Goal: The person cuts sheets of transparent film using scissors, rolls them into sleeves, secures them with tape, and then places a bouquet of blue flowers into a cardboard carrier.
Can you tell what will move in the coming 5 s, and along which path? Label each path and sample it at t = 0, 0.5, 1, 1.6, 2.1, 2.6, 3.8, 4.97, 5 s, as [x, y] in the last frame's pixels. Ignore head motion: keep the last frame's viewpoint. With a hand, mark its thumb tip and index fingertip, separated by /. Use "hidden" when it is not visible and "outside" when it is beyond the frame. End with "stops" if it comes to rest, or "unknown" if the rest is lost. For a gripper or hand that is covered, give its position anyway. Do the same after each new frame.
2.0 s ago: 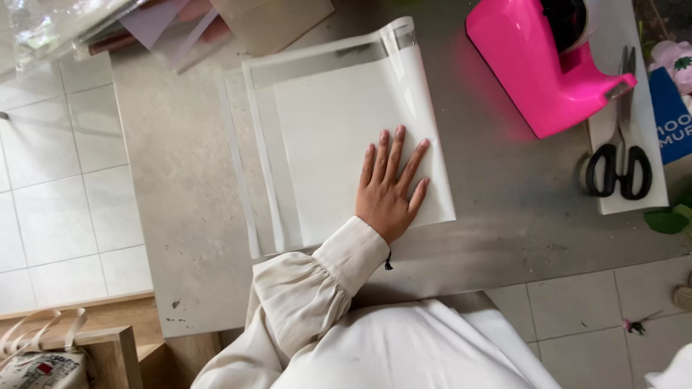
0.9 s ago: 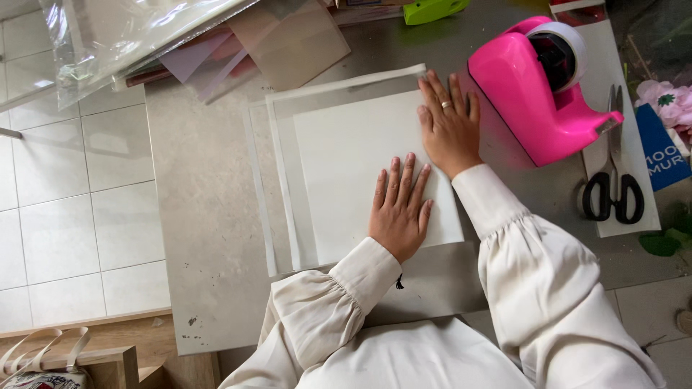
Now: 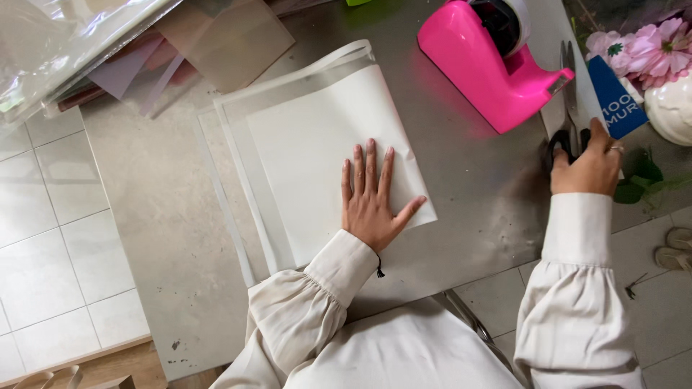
black-handled scissors: [570, 121] [604, 152] [514, 282] [480, 282] [452, 264] [442, 250] [412, 153] [468, 197] [467, 197]
white-bordered translucent film sheet: [322, 162] [304, 161] [317, 152] [312, 154] [306, 154] [289, 154] [247, 162] [348, 210] [363, 204]
left hand: [423, 201]/[390, 149] [427, 232]/[396, 155] [430, 229]/[397, 156] [432, 228]/[400, 155] [414, 195]/[397, 154] [412, 193]/[393, 151] [401, 194]/[379, 151] [373, 233]/[380, 197] [377, 225]/[378, 188]
right hand: [559, 150]/[593, 123] [609, 179]/[607, 152] [509, 323]/[531, 281] [481, 315]/[498, 280] [452, 288]/[468, 265] [447, 279]/[460, 256] [412, 176]/[439, 169] [474, 222]/[498, 224] [474, 224]/[498, 226]

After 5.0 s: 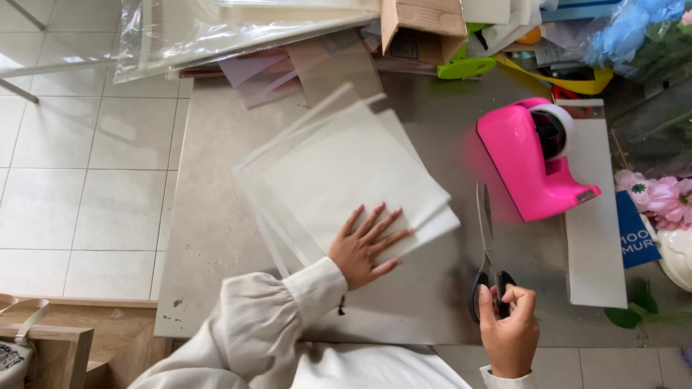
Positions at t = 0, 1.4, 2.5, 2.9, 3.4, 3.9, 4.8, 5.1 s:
black-handled scissors: [488, 260] [458, 308] [417, 135] [481, 231] [463, 342] [461, 345] [438, 290] [453, 304]
white-bordered translucent film sheet: [427, 216] [389, 134] [389, 134] [389, 134] [389, 134] [389, 134] [346, 109] [347, 112]
white-bordered translucent film sheet: [344, 182] [326, 208] [321, 197] [330, 204] [324, 189] [325, 187] [310, 192] [311, 191]
left hand: [398, 259]/[410, 227] [396, 216]/[380, 186] [399, 218]/[379, 184] [411, 286]/[429, 254] [424, 224]/[427, 192] [424, 224]/[427, 192] [399, 218]/[384, 186] [410, 222]/[401, 189]
right hand: [483, 290]/[505, 300] [460, 337]/[480, 354] [418, 162]/[435, 168] [480, 262]/[499, 277] [464, 377]/outside [461, 384]/outside [444, 324]/[460, 346] [455, 337]/[475, 360]

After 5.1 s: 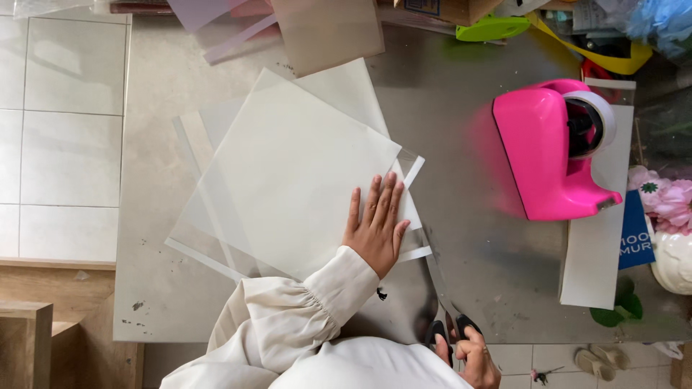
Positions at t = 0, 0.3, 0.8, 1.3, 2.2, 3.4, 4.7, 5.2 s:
black-handled scissors: [444, 305] [444, 299] [445, 304] [447, 312] [427, 248] [445, 141] stops
brown cardboard carrier: [446, 10] [446, 10] [446, 10] [446, 10] [446, 10] [446, 10] outside outside
white-bordered translucent film sheet: [346, 97] [367, 91] [367, 96] [370, 107] [351, 99] [289, 147] stops
white-bordered translucent film sheet: [294, 178] [299, 175] [299, 176] [300, 173] [299, 176] [291, 178] outside outside
left hand: [408, 220]/[400, 181] [410, 223]/[404, 183] [420, 226]/[403, 182] [411, 223]/[405, 184] [408, 236]/[392, 187] [400, 251]/[382, 208] outside outside
right hand: [442, 334]/[461, 360] [440, 334]/[461, 357] [440, 336]/[459, 362] [441, 340]/[460, 365] [413, 250]/[432, 269] [364, 159]/[385, 127] outside outside

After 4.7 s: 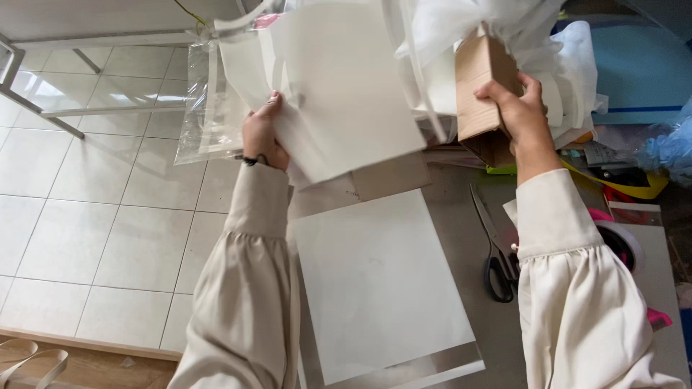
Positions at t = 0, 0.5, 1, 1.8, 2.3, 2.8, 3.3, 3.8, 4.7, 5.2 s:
brown cardboard carrier: [489, 92] [493, 90] [442, 99] [429, 139] stops
white-bordered translucent film sheet: [381, 286] [381, 286] [376, 287] [359, 370] [505, 266] [434, 333] [409, 326] [411, 349] [389, 320] [390, 335]
white-bordered translucent film sheet: [333, 92] [333, 120] stops
left hand: [280, 95]/[275, 96] [311, 95]/[256, 115] [377, 346]/[353, 303] outside/[385, 382] outside/[414, 373] [388, 316]/[392, 299] [387, 305]/[381, 292] [377, 300]/[358, 268] [405, 303]/[406, 299] [408, 304]/[399, 293]
right hand: [478, 93]/[513, 74] [467, 108]/[521, 50] [371, 146]/[385, 101] [340, 287]/[318, 275] [597, 265]/[606, 282] [398, 357]/[397, 336] [389, 342]/[401, 350] [453, 317]/[454, 322] [403, 332]/[414, 310] [414, 334]/[435, 310]

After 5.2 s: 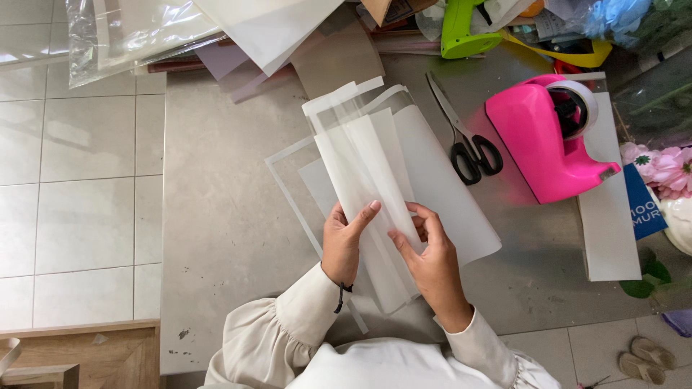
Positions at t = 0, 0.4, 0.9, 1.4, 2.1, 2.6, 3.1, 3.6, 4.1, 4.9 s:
pink tape dispenser: [545, 138] [545, 138] [545, 138] [545, 138] [545, 138] [545, 138] [553, 138] [542, 159] stops
white-bordered translucent film sheet: [365, 194] [365, 191] [349, 192] [350, 204] [352, 201] [359, 204] [367, 208] [384, 196] [396, 196] [383, 194]
left hand: [381, 200]/[370, 195] [389, 205]/[378, 199] [343, 191]/[337, 181] [346, 195]/[339, 186] [378, 229]/[368, 217] [390, 248]/[374, 234] [398, 248]/[380, 235] [416, 237]/[397, 223] [430, 237]/[410, 221] [435, 225]/[403, 217]
right hand: [391, 231]/[408, 206] [385, 236]/[403, 209] [417, 276]/[457, 240] [414, 270]/[449, 238] [407, 274]/[436, 241] [407, 276]/[435, 244] [561, 188]/[631, 164] [574, 219]/[578, 198] [578, 197]/[577, 201] [496, 256]/[499, 228]

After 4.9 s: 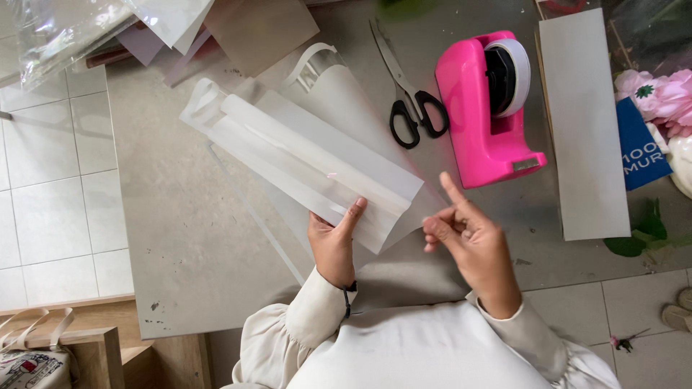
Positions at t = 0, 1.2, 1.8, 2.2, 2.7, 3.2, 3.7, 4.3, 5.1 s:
white-bordered translucent film sheet: [308, 164] [333, 167] [330, 168] [315, 158] [289, 154] [260, 149] [262, 151] [287, 158] [320, 163]
left hand: [363, 192]/[337, 186] [368, 200]/[348, 192] [371, 206]/[351, 192] [367, 204]/[346, 185] [351, 198]/[329, 181] [351, 185]/[313, 175] [361, 195]/[324, 185] [347, 189]/[320, 180] [371, 197]/[345, 187]
right hand: [432, 220]/[441, 189] [403, 245]/[416, 198] [468, 192]/[476, 182] [517, 153]/[529, 151] [547, 177]/[540, 177] [411, 234]/[435, 174] [388, 223]/[392, 216] [388, 231]/[384, 204] [394, 238]/[389, 215]

